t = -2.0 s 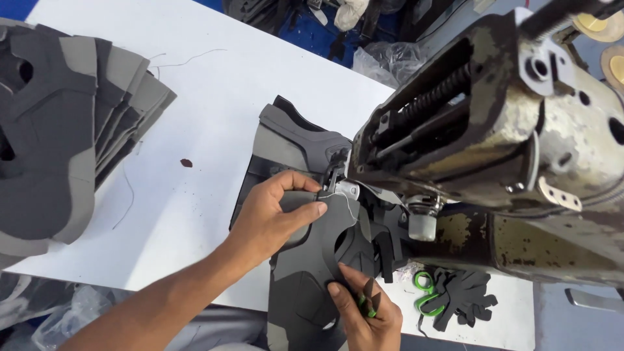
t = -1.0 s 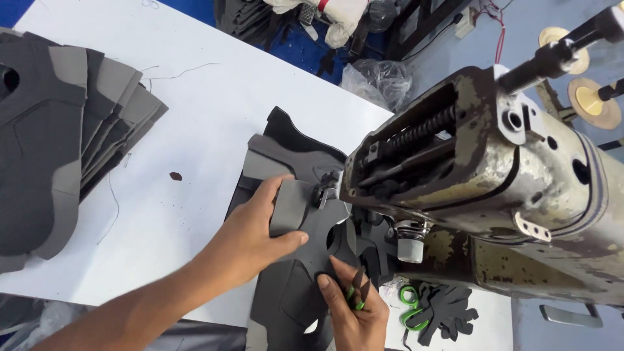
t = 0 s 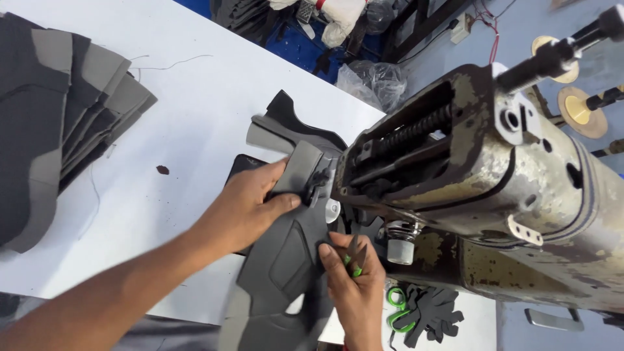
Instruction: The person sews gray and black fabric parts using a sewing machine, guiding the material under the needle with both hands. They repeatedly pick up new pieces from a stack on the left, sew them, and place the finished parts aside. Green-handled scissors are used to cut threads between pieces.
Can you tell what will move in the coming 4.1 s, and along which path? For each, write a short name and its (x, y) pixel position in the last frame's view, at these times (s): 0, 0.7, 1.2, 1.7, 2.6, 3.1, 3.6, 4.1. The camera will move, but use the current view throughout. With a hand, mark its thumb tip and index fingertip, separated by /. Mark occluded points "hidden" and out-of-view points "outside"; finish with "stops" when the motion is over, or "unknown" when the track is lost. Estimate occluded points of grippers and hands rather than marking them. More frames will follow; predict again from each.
green-handled thread snips: (353, 259) (337, 254) (340, 253) (336, 253) (402, 285) (406, 299) (409, 311) (412, 323)
gray and black shoe upper: (291, 253) (265, 253) (252, 255) (252, 248) (296, 239) (330, 239) (324, 232) (321, 227)
gray and black shoe upper: (294, 127) (294, 127) (294, 127) (294, 127) (294, 127) (294, 127) (294, 127) (313, 131)
left hand: (300, 199)/(293, 162) (302, 207)/(300, 170) (298, 217)/(288, 179) (299, 223)/(299, 168) (311, 194)/(307, 149) (312, 190)/(295, 147) (255, 110)/(251, 105) (280, 112)/(255, 143)
right hand: (326, 248)/(330, 243) (311, 240)/(320, 233) (315, 242)/(315, 227) (306, 243)/(317, 227) (378, 255)/(384, 253) unknown

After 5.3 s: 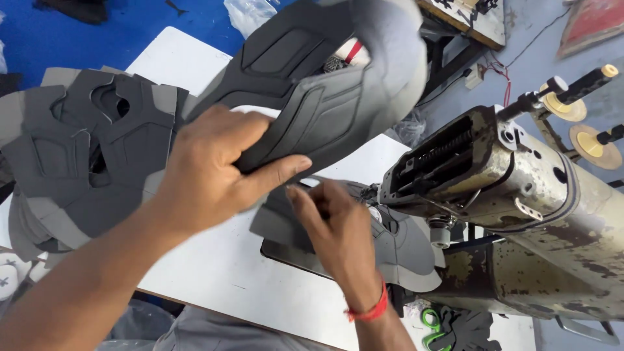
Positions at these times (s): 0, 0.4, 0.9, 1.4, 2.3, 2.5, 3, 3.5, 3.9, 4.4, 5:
green-handled thread snips: hidden (328, 303) (403, 258) (402, 255) (405, 243) (404, 240) (404, 239) (405, 238) (405, 245) (405, 243) (406, 251)
gray and black shoe upper: (375, 234) (375, 234) (372, 212) (368, 211) (359, 203) (357, 203) (351, 203) (354, 200) (356, 202) (338, 202) (358, 207)
gray and black shoe upper: (317, 88) (298, 91) hidden hidden hidden hidden hidden hidden hidden hidden hidden
left hand: (304, 163)/(272, 141) (340, 188)/(339, 163) (363, 221)/(357, 205) (359, 231)/(351, 202) (359, 224)/(349, 184) (354, 229)/(342, 205) (347, 227)/(343, 198) (346, 210)/(347, 193) (345, 237)/(365, 171) (325, 235)/(297, 261) (352, 222)/(343, 234)
right hand: (294, 198)/(308, 206) (301, 296)/(327, 259) (380, 245)/(391, 225) (380, 243)/(389, 224) (386, 230)/(389, 227) (381, 237)/(379, 228) (383, 228)/(380, 225) (387, 224)/(386, 220) (386, 229)/(384, 220) (385, 232)/(385, 218) (383, 236)/(388, 220)

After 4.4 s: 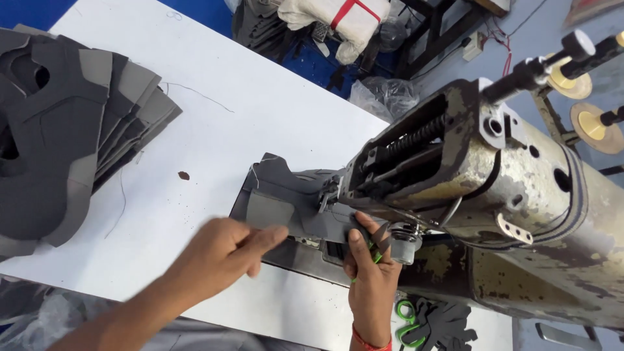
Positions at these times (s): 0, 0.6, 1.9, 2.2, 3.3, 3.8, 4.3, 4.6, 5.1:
green-handled thread snips: (378, 248) (378, 259) (364, 301) (397, 270) hidden hidden (401, 347) outside (313, 316)
gray and black shoe upper: (302, 200) (323, 208) (322, 177) (312, 184) (308, 169) stops
gray and black shoe upper: (44, 141) (44, 141) (44, 141) (44, 141) outside (63, 237) (307, 302) (283, 309) (272, 308)
black Y-shaped fabric strip: hidden hidden hidden hidden hidden hidden hidden (408, 327) (275, 280)
left hand: (284, 238)/(254, 265) (313, 226)/(304, 239) (310, 209)/(308, 220) (302, 220)/(308, 237) outside outside/(5, 215) (259, 314)/(264, 295) (270, 301)/(265, 259) (260, 313)/(256, 269)
right hand: (356, 236)/(358, 218) (352, 240)/(361, 220) (351, 289)/(351, 277) (388, 262)/(396, 259) unknown

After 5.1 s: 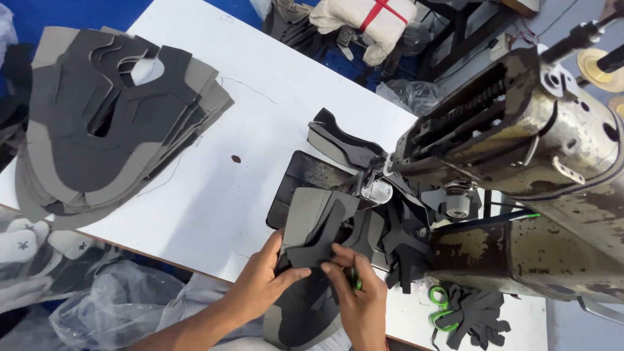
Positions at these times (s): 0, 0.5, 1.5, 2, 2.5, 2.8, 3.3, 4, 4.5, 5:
green-handled thread snips: (355, 277) (342, 268) (356, 263) (339, 278) outside (473, 304) (421, 235) (411, 301) (342, 261) (342, 257)
gray and black shoe upper: (317, 268) (313, 267) (317, 269) (344, 257) (330, 257) (337, 256) (333, 264) (326, 257) (314, 255) (323, 257)
black Y-shaped fabric strip: (320, 244) (315, 239) (316, 230) (320, 235) (557, 350) (489, 294) hidden hidden hidden hidden
black Y-shaped fabric strip: hidden hidden hidden hidden hidden hidden (406, 238) (386, 251) (308, 222) (314, 222)
left hand: (308, 270)/(302, 234) (305, 263)/(295, 240) (298, 252)/(291, 246) (304, 261)/(298, 245) (286, 242)/(279, 226) (293, 246)/(290, 231) (293, 250)/(296, 234) (296, 249)/(296, 235) (292, 251)/(286, 220) (298, 242)/(291, 236)
right hand: (330, 267)/(339, 250) (315, 261)/(325, 244) (334, 252)/(342, 237) (321, 265)/(338, 254) (528, 347)/(527, 347) (462, 289)/(468, 285) (421, 245)/(423, 234) (380, 288)/(384, 282) (315, 250)/(321, 244) (321, 249)/(325, 242)

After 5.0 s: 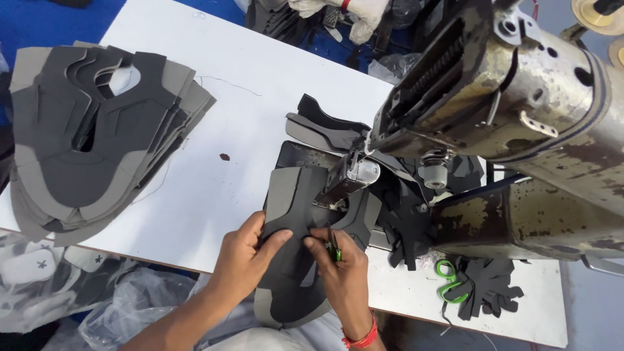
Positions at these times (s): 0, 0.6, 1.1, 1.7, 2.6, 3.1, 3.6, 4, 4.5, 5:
green-handled thread snips: (334, 247) (381, 266) (374, 263) (366, 261) (367, 266) (370, 263) (367, 261) (371, 262) (388, 308) (389, 311)
gray and black shoe upper: (307, 249) (324, 259) (320, 261) (319, 264) (318, 262) (315, 259) (315, 259) (320, 261) (335, 272) (334, 276)
black Y-shaped fabric strip: (302, 214) (311, 212) (307, 214) (307, 215) (308, 215) (301, 213) (302, 214) (319, 222) (330, 253) (334, 257)
left hand: (287, 236)/(281, 231) (298, 226)/(298, 214) (297, 226)/(291, 221) (296, 230)/(293, 222) (311, 237)/(307, 222) (305, 234)/(300, 220) (307, 238)/(303, 223) (316, 249)/(311, 233) (322, 240)/(332, 218) (321, 238)/(316, 232)
right hand: (311, 241)/(316, 234) (359, 261)/(351, 244) (354, 259)/(346, 243) (335, 257)/(339, 247) (339, 258)/(340, 249) (348, 254)/(339, 245) (345, 253)/(337, 244) (337, 262)/(338, 242) (355, 294)/(362, 279) (356, 295)/(362, 283)

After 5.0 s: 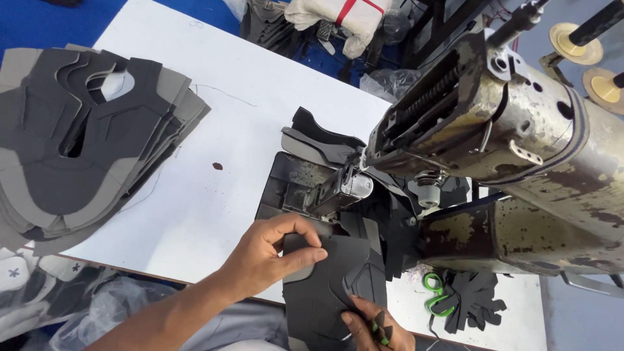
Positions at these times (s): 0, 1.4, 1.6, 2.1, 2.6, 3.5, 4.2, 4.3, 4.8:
green-handled thread snips: (381, 330) (382, 285) (382, 280) (382, 268) (388, 242) (371, 231) (365, 221) (365, 223) (365, 211)
gray and black shoe upper: (330, 294) (328, 244) (328, 243) (322, 238) (324, 230) (309, 226) (295, 228) (293, 228) (292, 210)
black Y-shaped fabric strip: (330, 275) (332, 223) (332, 221) (334, 210) (338, 196) (346, 188) (339, 187) (338, 187) (340, 177)
left hand: (320, 257)/(314, 251) (337, 182)/(330, 180) (338, 180)/(331, 181) (321, 210)/(306, 182) (325, 192)/(312, 167) (340, 171)/(334, 153) (332, 196)/(325, 159) (332, 200)/(327, 157) (336, 188)/(334, 147)
right hand: (349, 313)/(355, 301) (348, 275)/(357, 263) (348, 269)/(357, 257) (348, 260)/(355, 246) (355, 236)/(360, 226) (346, 221)/(352, 215) (340, 217)/(345, 206) (338, 217)/(346, 204) (339, 204)/(348, 194)

